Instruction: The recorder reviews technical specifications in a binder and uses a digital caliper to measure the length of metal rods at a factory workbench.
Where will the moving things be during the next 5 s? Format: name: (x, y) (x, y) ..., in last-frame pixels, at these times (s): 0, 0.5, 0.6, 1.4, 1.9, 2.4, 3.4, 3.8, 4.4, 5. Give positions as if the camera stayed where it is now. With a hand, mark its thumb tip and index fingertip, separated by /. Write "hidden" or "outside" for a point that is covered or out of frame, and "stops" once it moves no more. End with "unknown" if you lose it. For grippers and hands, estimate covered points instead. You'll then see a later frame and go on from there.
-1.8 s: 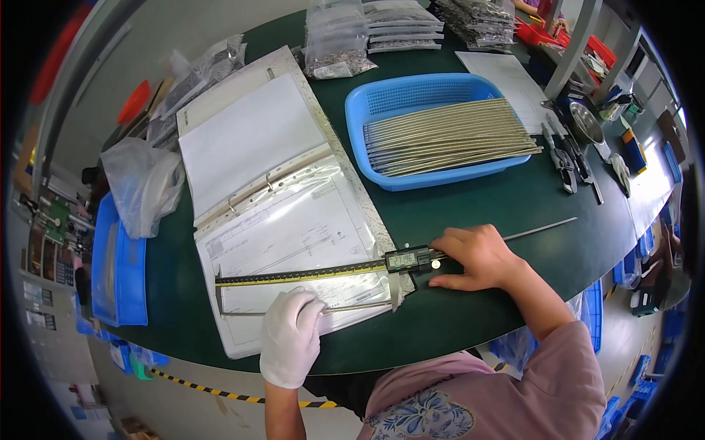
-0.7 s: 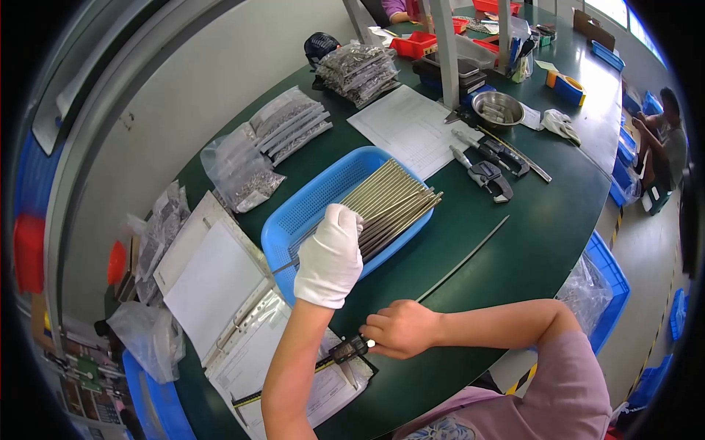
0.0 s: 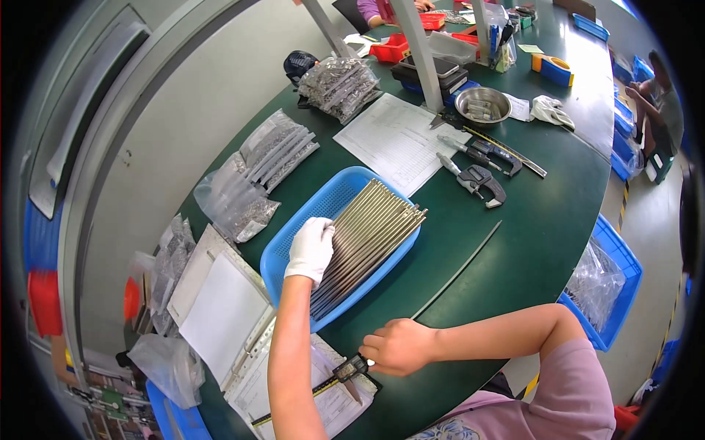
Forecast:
digital caliper: (344, 372) (361, 358) (358, 354) (368, 340) (366, 348) (368, 354) (360, 363) (358, 364) (351, 367) (348, 371)
thin metal rod: (333, 223) (301, 352) (315, 398) (316, 416) (315, 419) (319, 420) (318, 421) (318, 422) (316, 335) hidden
left hand: (331, 226)/(331, 222) (315, 352)/(309, 341) (325, 398)/(319, 390) (325, 415)/(321, 415) (319, 422)/(315, 418) (316, 426)/(313, 419) (317, 426)/(311, 417) (317, 425)/(310, 417) (306, 342)/(306, 336) (329, 223)/(326, 218)
right hand: (372, 369)/(374, 353) (388, 354)/(375, 336) (391, 348)/(376, 331) (400, 334)/(384, 323) (395, 344)/(387, 328) (395, 353)/(392, 331) (391, 362)/(394, 338) (391, 364)/(390, 340) (386, 360)/(391, 342) (380, 367)/(386, 349)

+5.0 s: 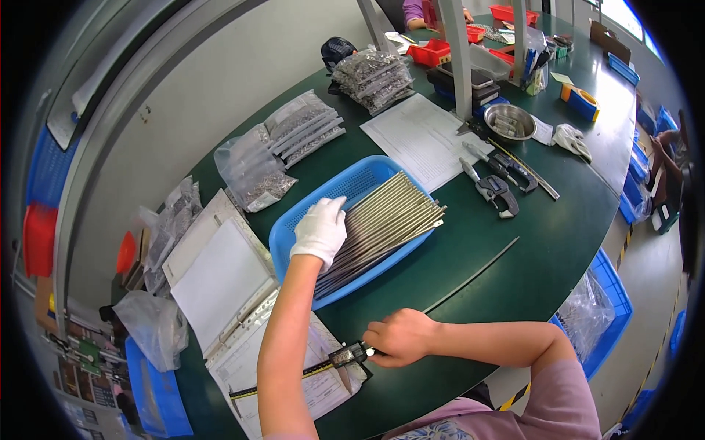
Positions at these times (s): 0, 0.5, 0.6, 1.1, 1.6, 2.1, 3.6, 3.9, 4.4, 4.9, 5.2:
digital caliper: (338, 357) (353, 351) (355, 346) (363, 331) (367, 332) (357, 343) (349, 351) (348, 352) (347, 353) (339, 359) (336, 359)
thin metal rod: hidden (326, 224) (305, 300) (295, 397) (300, 396) (297, 402) (299, 403) (298, 405) (287, 400) (362, 253) hidden
left hand: (344, 208)/(342, 203) (316, 237)/(315, 233) (299, 307)/(294, 303) (296, 401)/(293, 400) (302, 400)/(297, 398) (290, 408)/(289, 402) (292, 410)/(285, 401) (292, 409)/(286, 401) (278, 407)/(274, 405) (360, 255)/(359, 254) (349, 214)/(345, 210)
right hand: (371, 358)/(380, 341) (385, 351)/(378, 331) (387, 346)/(377, 327) (396, 332)/(384, 318) (398, 333)/(387, 319) (391, 342)/(384, 324) (383, 357)/(384, 330) (383, 356)/(384, 330) (381, 350)/(382, 331) (374, 360)/(381, 340) (370, 358)/(374, 341)

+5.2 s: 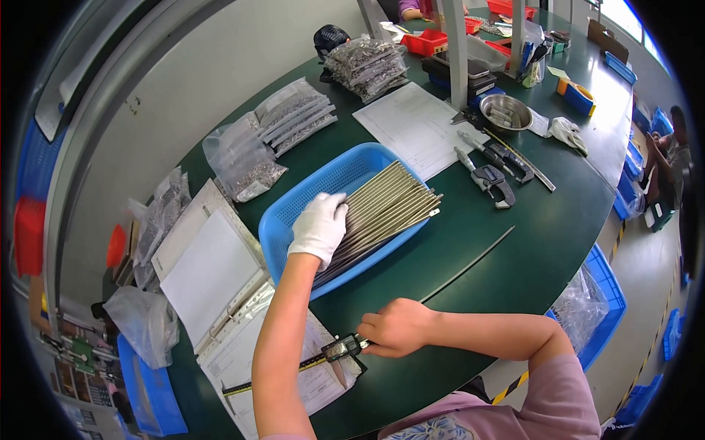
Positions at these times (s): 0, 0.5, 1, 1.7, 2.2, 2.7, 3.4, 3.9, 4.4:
digital caliper: (332, 351) (333, 349) (348, 338) (357, 325) (360, 326) (352, 335) (348, 340) stops
thin metal rod: hidden (342, 203) (301, 384) (293, 395) (295, 393) (295, 397) (293, 398) (292, 397) hidden
left hand: (345, 200)/(341, 197) (342, 204)/(341, 201) (301, 388)/(298, 378) (298, 399)/(294, 391) (302, 396)/(296, 394) (290, 405)/(290, 396) (288, 404)/(286, 395) (290, 402)/(284, 392) unknown
right hand: (367, 350)/(370, 332) (368, 349)/(375, 331) (382, 337)/(373, 315) (390, 325)/(382, 308) (391, 327)/(384, 311) (384, 335)/(385, 314) (380, 344)/(396, 318) (379, 346)/(393, 317) (379, 347)/(390, 318)

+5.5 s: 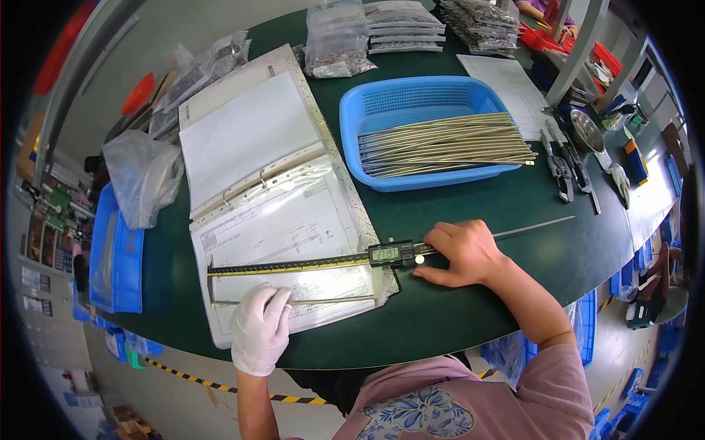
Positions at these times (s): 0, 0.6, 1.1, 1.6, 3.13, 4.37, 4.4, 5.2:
digital caliper: (380, 255) (371, 256) (363, 260) (366, 255) (398, 240) (392, 251) (391, 252) (386, 254)
thin metal rod: (293, 302) (308, 268) (433, 158) hidden hidden hidden hidden hidden
thin metal rod: hidden hidden hidden (411, 122) (295, 291) (296, 302) stops
left hand: (286, 309)/(286, 294) (266, 279)/(267, 274) (439, 150)/(438, 148) (414, 125)/(412, 126) (292, 299)/(292, 291) (278, 311)/(285, 299) (278, 311)/(285, 299) (282, 308)/(281, 291)
right hand: (419, 271)/(435, 245) (409, 268)/(427, 250) (396, 275)/(408, 257) (394, 271)/(410, 255) (437, 252)/(437, 233) (428, 265)/(444, 242) (428, 265)/(445, 242) (422, 268)/(452, 248)

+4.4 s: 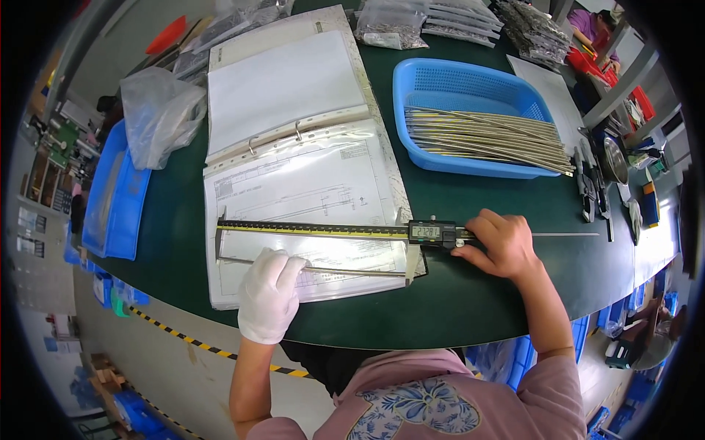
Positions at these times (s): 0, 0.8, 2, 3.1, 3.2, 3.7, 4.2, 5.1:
digital caliper: (419, 232) (413, 233) (391, 231) (390, 229) (394, 232) (400, 234) (425, 223) (431, 225)
thin metal rod: (311, 269) (310, 269) (480, 141) hidden hidden hidden hidden hidden
thin metal rod: hidden hidden hidden (467, 120) (471, 117) (481, 144) (317, 264) (313, 265)
left hand: (289, 277)/(300, 265) (293, 273)/(297, 255) (475, 134)/(481, 131) (468, 116)/(463, 121) (470, 120)/(466, 121) (453, 145)/(487, 127) (313, 273)/(316, 260) (317, 272)/(317, 264)
right hand: (454, 253)/(474, 233) (447, 255)/(479, 240) (417, 252)/(435, 237) (417, 250)/(434, 235) (422, 252)/(439, 237) (433, 252)/(442, 233) (459, 243)/(461, 223) (465, 242)/(470, 223)

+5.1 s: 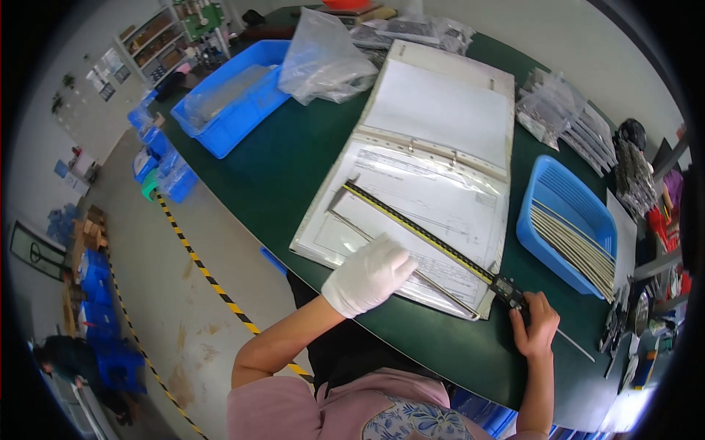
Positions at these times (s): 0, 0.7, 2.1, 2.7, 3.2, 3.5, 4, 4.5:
digital caliper: (498, 285) (490, 290) (483, 287) (481, 286) (490, 288) (496, 287) (517, 277) (522, 319)
left hand: (402, 271)/(407, 265) (385, 268)/(401, 262) (389, 273)/(403, 257) (387, 273)/(400, 257) (403, 274)/(412, 267) (382, 249)/(391, 225) (330, 192)/(320, 163) (315, 286)/(302, 234)
right hand: (515, 311)/(526, 298) (506, 318)/(521, 304) (497, 315)/(516, 307) (496, 316)/(513, 304) (508, 316)/(520, 299) (514, 313)/(527, 297) (530, 312)/(548, 294) (533, 345)/(555, 318)

